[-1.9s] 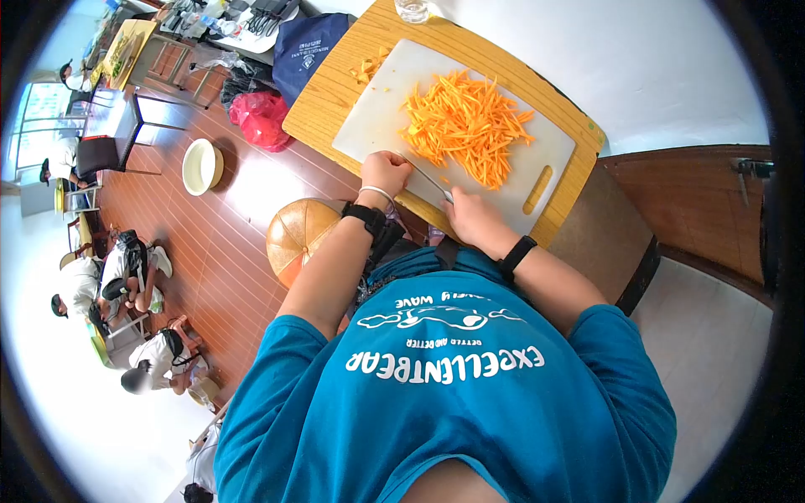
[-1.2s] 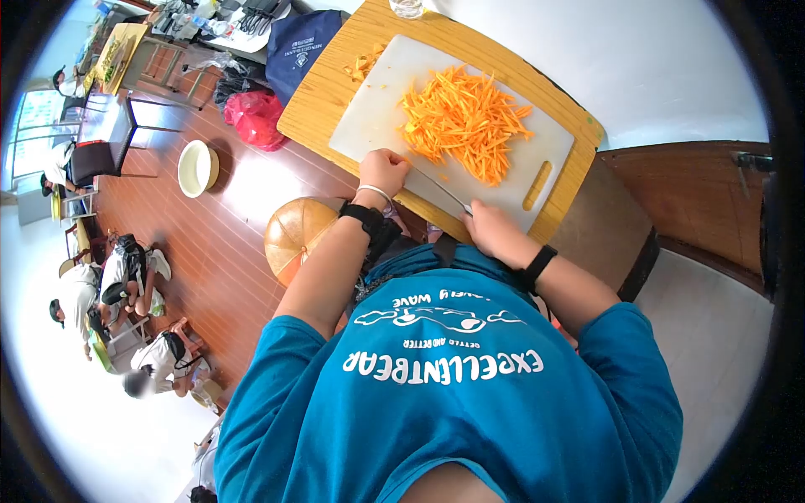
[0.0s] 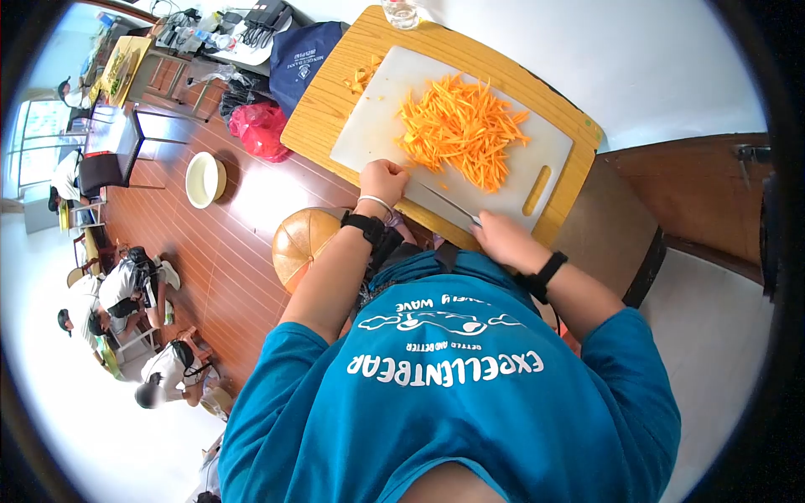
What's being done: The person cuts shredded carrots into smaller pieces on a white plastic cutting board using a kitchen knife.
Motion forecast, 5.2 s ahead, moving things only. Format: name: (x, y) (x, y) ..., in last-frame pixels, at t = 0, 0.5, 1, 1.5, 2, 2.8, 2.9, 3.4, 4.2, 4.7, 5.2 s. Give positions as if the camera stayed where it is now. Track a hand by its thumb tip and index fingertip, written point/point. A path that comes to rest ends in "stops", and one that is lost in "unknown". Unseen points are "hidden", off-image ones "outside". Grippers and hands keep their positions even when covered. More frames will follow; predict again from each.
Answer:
kitchen knife: (457, 207) (458, 211) (442, 198) (431, 173) (430, 179) (421, 177) (424, 179) (429, 182) (430, 188) stops
small carrot piece: (396, 170) (392, 137) (399, 133) (400, 158) (399, 170) stops
left hand: (405, 175)/(404, 177) (393, 140)/(393, 135) (402, 133)/(395, 128) (401, 159)/(401, 166) (402, 172)/(402, 182) stops
right hand: (472, 228)/(483, 227) (470, 229)/(480, 226) (455, 218)/(466, 214) (441, 193)/(454, 194) (439, 199)/(455, 200) (437, 196)/(448, 196) (438, 200)/(449, 198) (442, 203)/(456, 202) (444, 209)/(455, 208) stops

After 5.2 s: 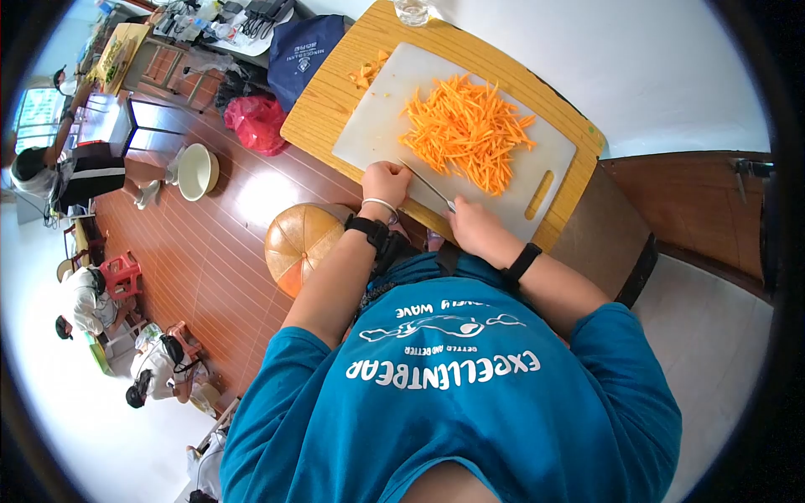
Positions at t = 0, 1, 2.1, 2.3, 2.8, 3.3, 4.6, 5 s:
kitchen knife: (435, 191) (435, 188) (459, 194) (466, 196) (467, 200) (444, 196) (468, 188) (441, 190)
small carrot piece: (398, 170) (396, 174) (408, 166) (410, 165) (407, 148) hidden hidden hidden
small carrot piece: hidden hidden hidden hidden hidden hidden (365, 69) (372, 125)
left hand: (406, 172)/(404, 179) (404, 174)/(405, 179) (405, 173)/(403, 180) (404, 172)/(405, 176) (403, 156)/(404, 150) (386, 153)/(381, 155) (362, 85)/(366, 77) (371, 125)/(371, 119)
right hand: (447, 213)/(458, 212) (446, 208)/(459, 210) (468, 217)/(482, 215) (473, 212)/(486, 211) (476, 220)/(489, 218) (458, 214)/(471, 210) (473, 210)/(487, 217) (449, 205)/(464, 205)

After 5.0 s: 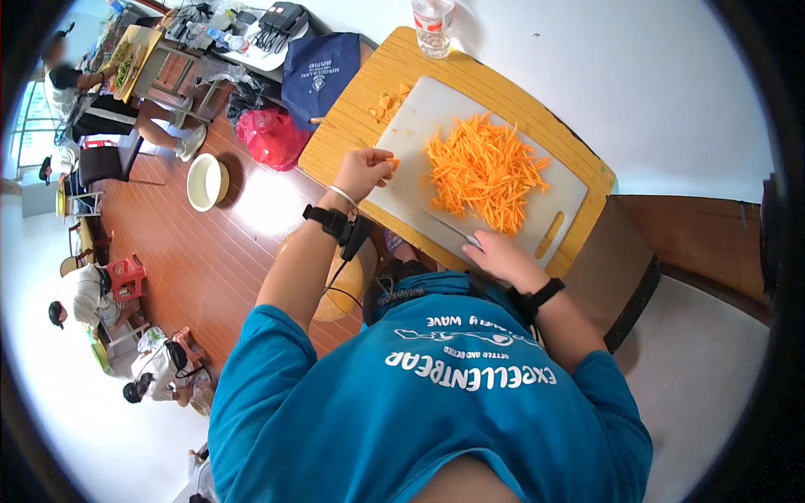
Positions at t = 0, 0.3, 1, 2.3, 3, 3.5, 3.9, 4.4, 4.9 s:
kitchen knife: (458, 231) (459, 211) (451, 210) (446, 211) (449, 216) (445, 212) (464, 231) (449, 217) (469, 236)
small carrot piece: (392, 163) (417, 198) stops
left hand: (392, 164)/(392, 156) (424, 197)/(417, 194) (428, 202)/(423, 201) stops
right hand: (465, 247)/(478, 246) (467, 233)/(479, 236) (459, 233)/(472, 233) (457, 234)/(471, 235) (459, 237)/(471, 237) (455, 235)/(466, 235) (473, 252)/(485, 252) (458, 240)/(471, 240) (476, 258)/(488, 258)

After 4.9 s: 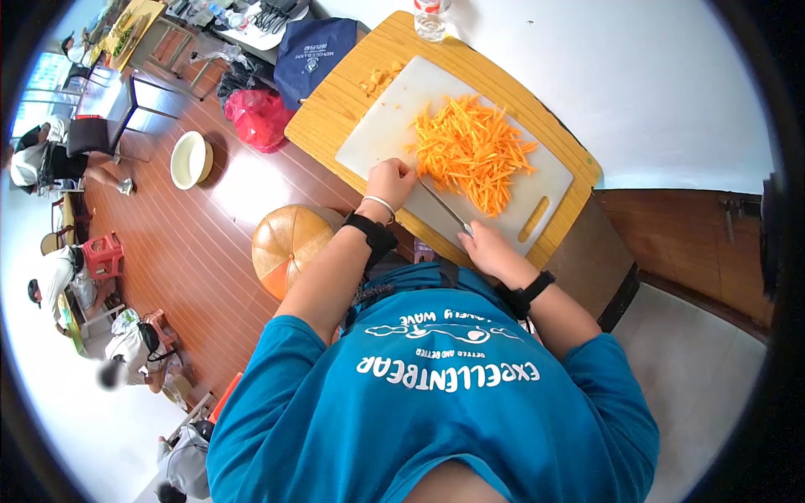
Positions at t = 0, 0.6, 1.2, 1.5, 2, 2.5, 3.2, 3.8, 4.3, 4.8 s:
kitchen knife: (452, 213) (470, 203) (435, 192) (431, 192) (431, 192) (436, 197) (444, 202) (430, 193) (450, 207) (434, 198)
small carrot piece: (406, 171) (417, 158) (404, 178) stops
left hand: (411, 173)/(406, 174) (420, 166)/(415, 158) (406, 178)/(402, 180) (408, 183)/(404, 190) stops
right hand: (458, 235)/(471, 237) (473, 223)/(483, 229) (443, 213)/(456, 216) (439, 215)/(450, 218) (441, 214)/(454, 214) (447, 220)/(458, 221) (452, 225)/(465, 228) (441, 217)/(453, 217) (460, 233)/(472, 234) (442, 220)/(453, 222)

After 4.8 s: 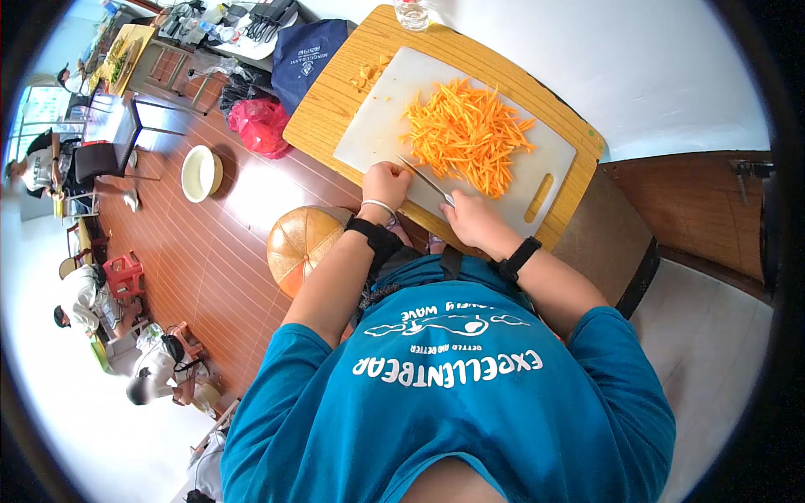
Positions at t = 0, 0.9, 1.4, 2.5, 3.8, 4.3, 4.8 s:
kitchen knife: (433, 185) (431, 186) (467, 204) (436, 179) (432, 180) (449, 195) (429, 180)
left hand: (404, 173)/(403, 178) (408, 174)/(405, 181) (405, 165)/(404, 167) (397, 165)/(395, 163) (405, 168)/(399, 171) stops
right hand: (443, 206)/(455, 207) (445, 205)/(456, 205) (476, 227)/(489, 228) (446, 200)/(460, 202) (445, 201)/(458, 200) (463, 218)/(476, 218) (440, 200)/(455, 201)

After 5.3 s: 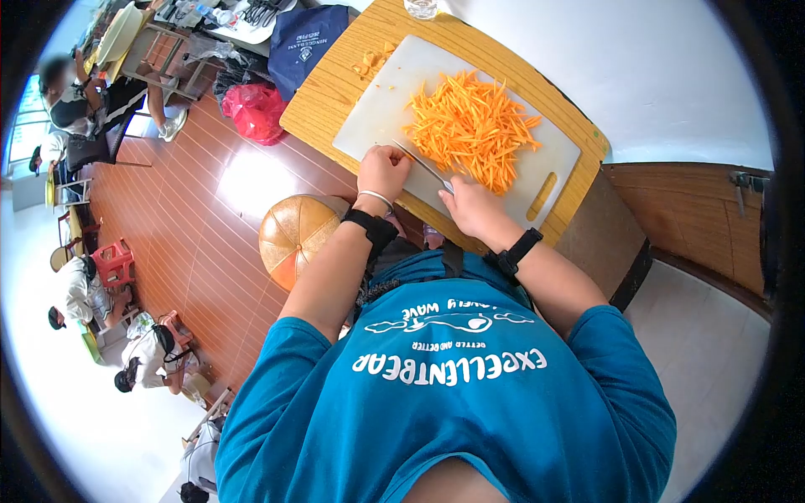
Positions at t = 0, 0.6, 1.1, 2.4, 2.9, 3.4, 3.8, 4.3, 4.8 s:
kitchen knife: (429, 170) (433, 168) (432, 169) (457, 193) (482, 191) (483, 186) (447, 167) (433, 166) (434, 172)
small carrot piece: (398, 157) (398, 157) (399, 157) (401, 155) (431, 154) (418, 156) (399, 153) stops
left hand: (405, 160)/(401, 162) (407, 158)/(404, 160) (408, 157)/(403, 159) (407, 159)/(402, 157) (434, 161)/(430, 159) (428, 160)/(424, 155) (399, 158)/(399, 149) (403, 157)/(399, 154) (407, 157)/(404, 158)
right hand: (442, 192)/(457, 193) (444, 191)/(457, 192) (443, 191)/(456, 192) (466, 214)/(481, 216) (488, 215)/(501, 222) (488, 208)/(498, 213) (455, 188)/(467, 191) (444, 189)/(457, 192) (447, 197)/(459, 199)

